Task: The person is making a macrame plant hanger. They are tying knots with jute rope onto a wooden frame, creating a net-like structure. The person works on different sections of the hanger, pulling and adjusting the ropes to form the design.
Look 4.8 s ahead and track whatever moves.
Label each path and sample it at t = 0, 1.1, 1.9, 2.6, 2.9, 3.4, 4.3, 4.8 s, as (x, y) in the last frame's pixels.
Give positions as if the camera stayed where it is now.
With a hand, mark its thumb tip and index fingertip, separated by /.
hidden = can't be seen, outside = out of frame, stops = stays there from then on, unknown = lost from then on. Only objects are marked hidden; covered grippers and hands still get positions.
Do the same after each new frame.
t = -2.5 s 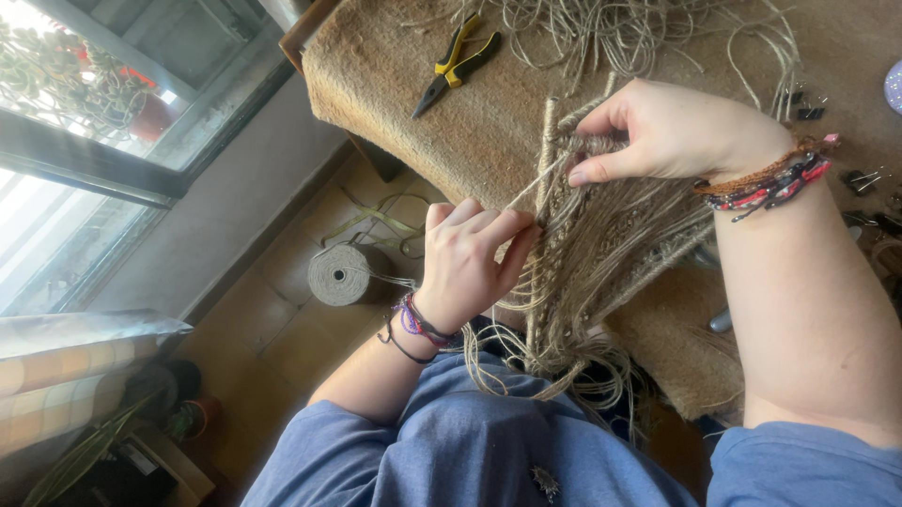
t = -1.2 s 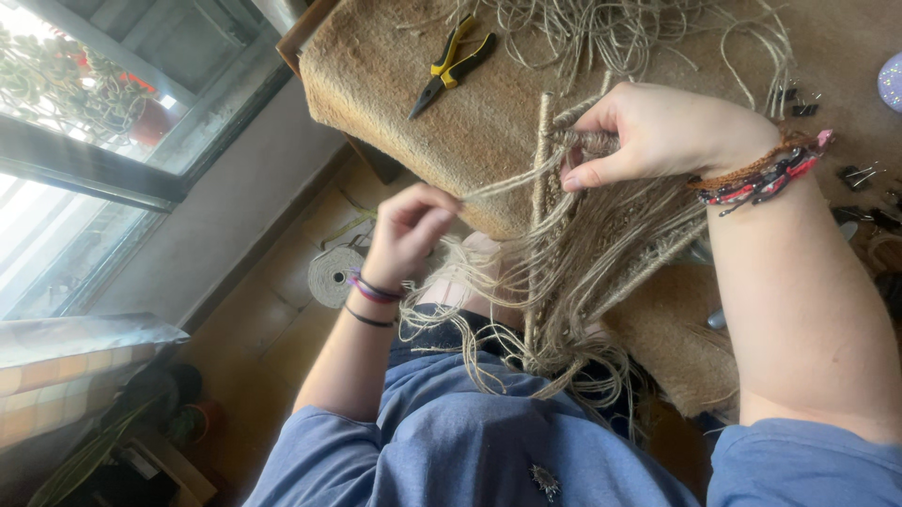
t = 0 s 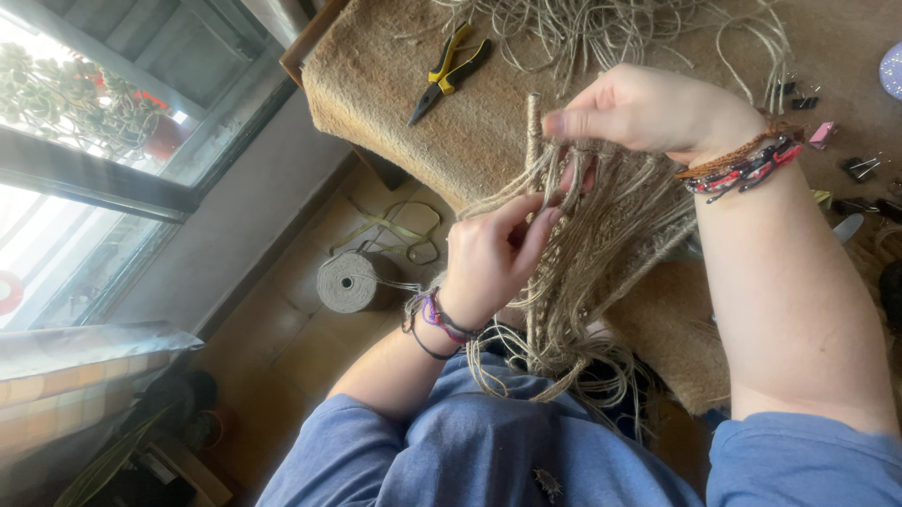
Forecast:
left hand: (552, 216)/(546, 217) (529, 228)/(520, 244) (554, 254)/(556, 260) (535, 240)/(536, 241) (545, 256)/(546, 254) (524, 244)/(530, 266) (531, 241)/(544, 241) (548, 250)/(538, 243)
right hand: (541, 126)/(556, 175) (586, 290)/(561, 307) (569, 225)/(568, 224) (590, 212)/(580, 220) (545, 229)/(542, 242) (546, 237)/(550, 246) (568, 264)/(562, 257) (559, 249)/(557, 235)

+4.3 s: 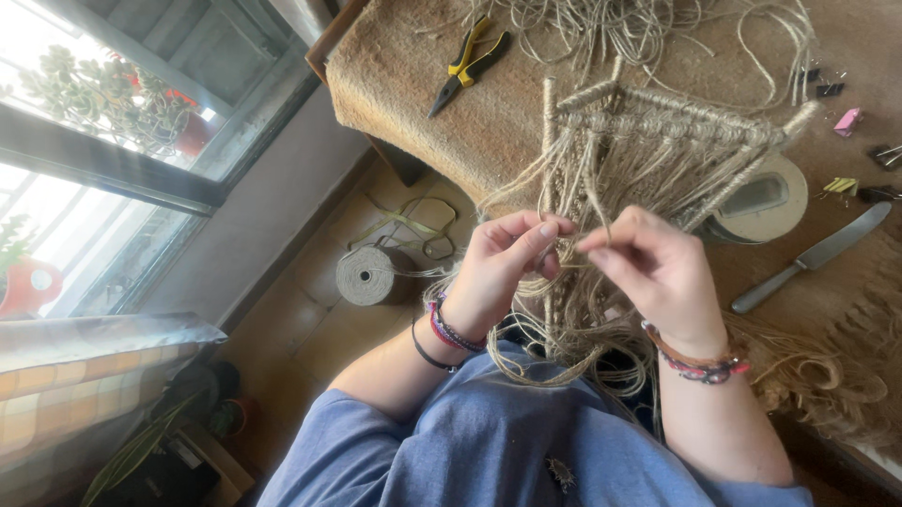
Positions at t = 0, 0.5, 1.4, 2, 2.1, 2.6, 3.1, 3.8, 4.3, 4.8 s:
left hand: (552, 225)/(564, 226) (569, 234)/(559, 226) (501, 249)/(480, 243) (546, 266)/(542, 264) (500, 262)/(492, 292) (466, 263)/(464, 283) (549, 264)/(536, 242) (564, 249)/(557, 212) (550, 238)/(515, 154) (532, 228)/(497, 140)
right hand: (589, 247)/(583, 240) (579, 233)/(578, 220) (594, 213)/(601, 208) (593, 217)/(598, 211) (599, 212)/(603, 208) (602, 211)/(607, 207) (581, 242)/(582, 229) (635, 223)/(612, 243) (732, 176)/(715, 167) (745, 173)/(729, 166)

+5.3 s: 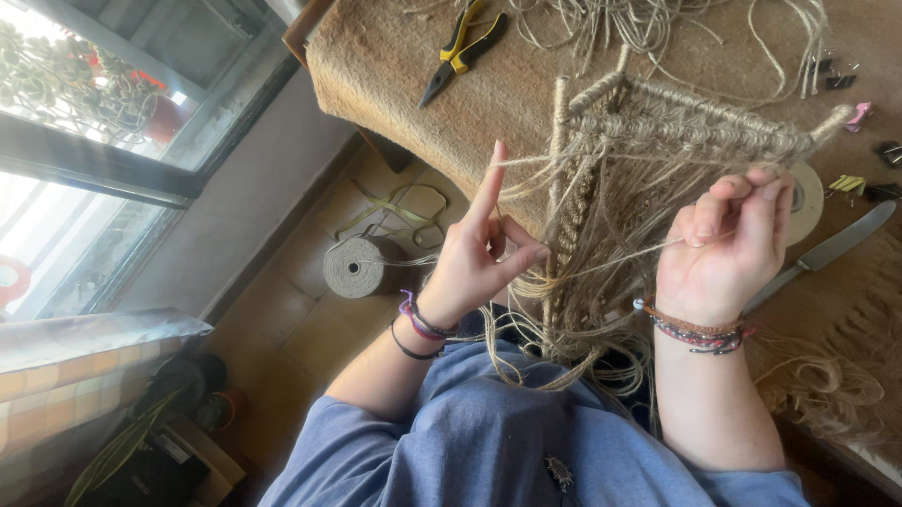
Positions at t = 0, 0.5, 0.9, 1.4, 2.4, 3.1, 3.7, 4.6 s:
left hand: (549, 253)/(496, 149) (540, 248)/(497, 146) (572, 266)/(577, 271) (575, 268)/(571, 266) (570, 267)/(554, 268) (584, 234)/(568, 233) (557, 221)/(550, 226) (568, 224)/(564, 230)
right hand: (768, 185)/(755, 181) (769, 184)/(751, 181) (579, 271)/(577, 268) (582, 219)/(592, 223) (585, 225)/(612, 218) (586, 224)/(631, 188) (672, 346)/(658, 364) (575, 297)/(592, 297)

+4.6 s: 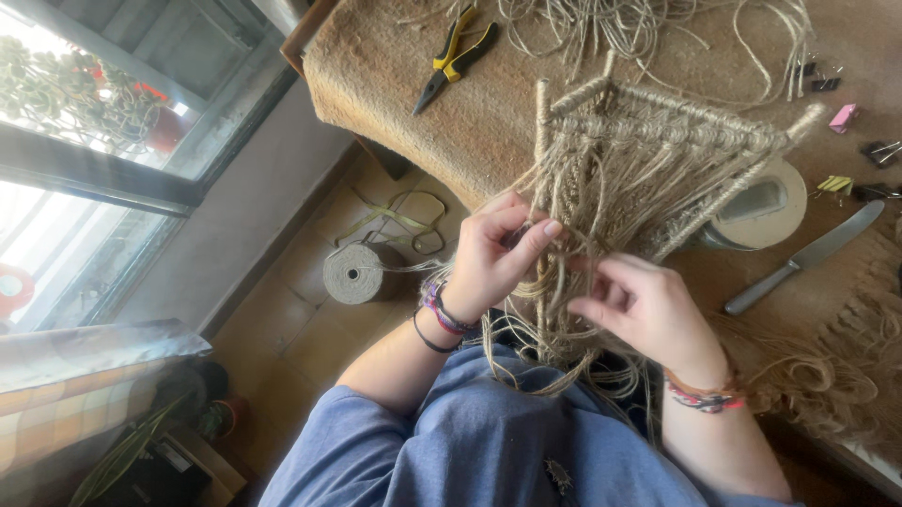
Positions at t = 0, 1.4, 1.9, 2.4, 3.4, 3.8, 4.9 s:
left hand: (558, 224)/(555, 230) (573, 237)/(568, 241) (550, 234)/(553, 225) (539, 237)/(520, 244) (544, 238)/(449, 146) (512, 228)/(441, 132) (564, 307)/(564, 271)
right hand: (568, 296)/(585, 296) (549, 281)/(552, 254) (545, 257)/(542, 261) (541, 270)/(532, 273) (730, 157)/(706, 176) (775, 141)/(742, 170) (566, 325)/(563, 330)

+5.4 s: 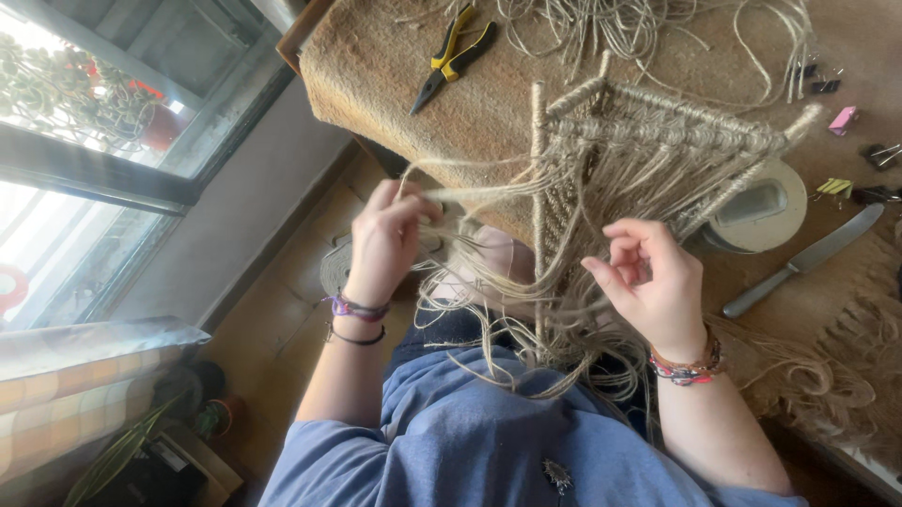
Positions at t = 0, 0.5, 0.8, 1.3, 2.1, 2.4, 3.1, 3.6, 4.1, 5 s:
left hand: (416, 214)/(439, 222) (560, 270)/(580, 226) (604, 225)/(581, 169) (602, 222)/(590, 220) (587, 197)/(584, 210) (595, 217)/(593, 227) (585, 246)/(594, 266) (579, 248)/(585, 252) (576, 256)/(565, 248) (583, 269)/(593, 264)
right hand: (589, 253)/(609, 233) (615, 258)/(609, 268) (578, 324)/(593, 316) (619, 194)/(619, 184) (624, 205)/(623, 215) (608, 197)/(603, 193) (611, 224)/(641, 212) (591, 220)/(591, 229) (588, 237)/(592, 245) (597, 262)/(597, 241)

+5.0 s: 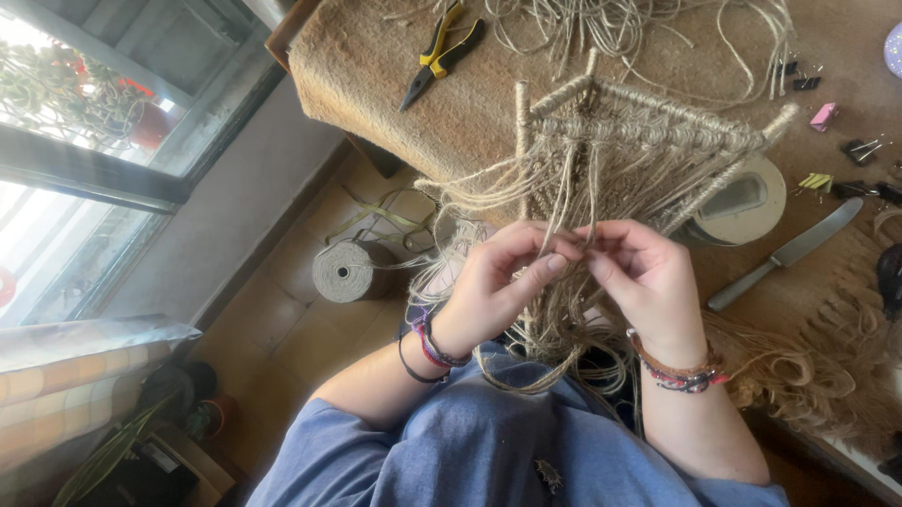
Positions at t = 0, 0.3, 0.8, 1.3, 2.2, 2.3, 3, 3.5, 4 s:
left hand: (566, 259)/(576, 254) (565, 254)/(585, 249) (565, 252)/(587, 239) (562, 240)/(583, 250) (570, 245)/(567, 239) (549, 250)/(542, 280) (552, 255)/(549, 233) (561, 281)/(529, 244) (490, 237)/(481, 237)
right hand: (582, 253)/(581, 233) (573, 269)/(576, 255) (589, 272)/(589, 284) (582, 239)/(582, 228) (602, 231)/(603, 219) (589, 237)/(589, 226) (602, 236)/(600, 223) (596, 238)/(592, 229) (601, 228)/(598, 224)

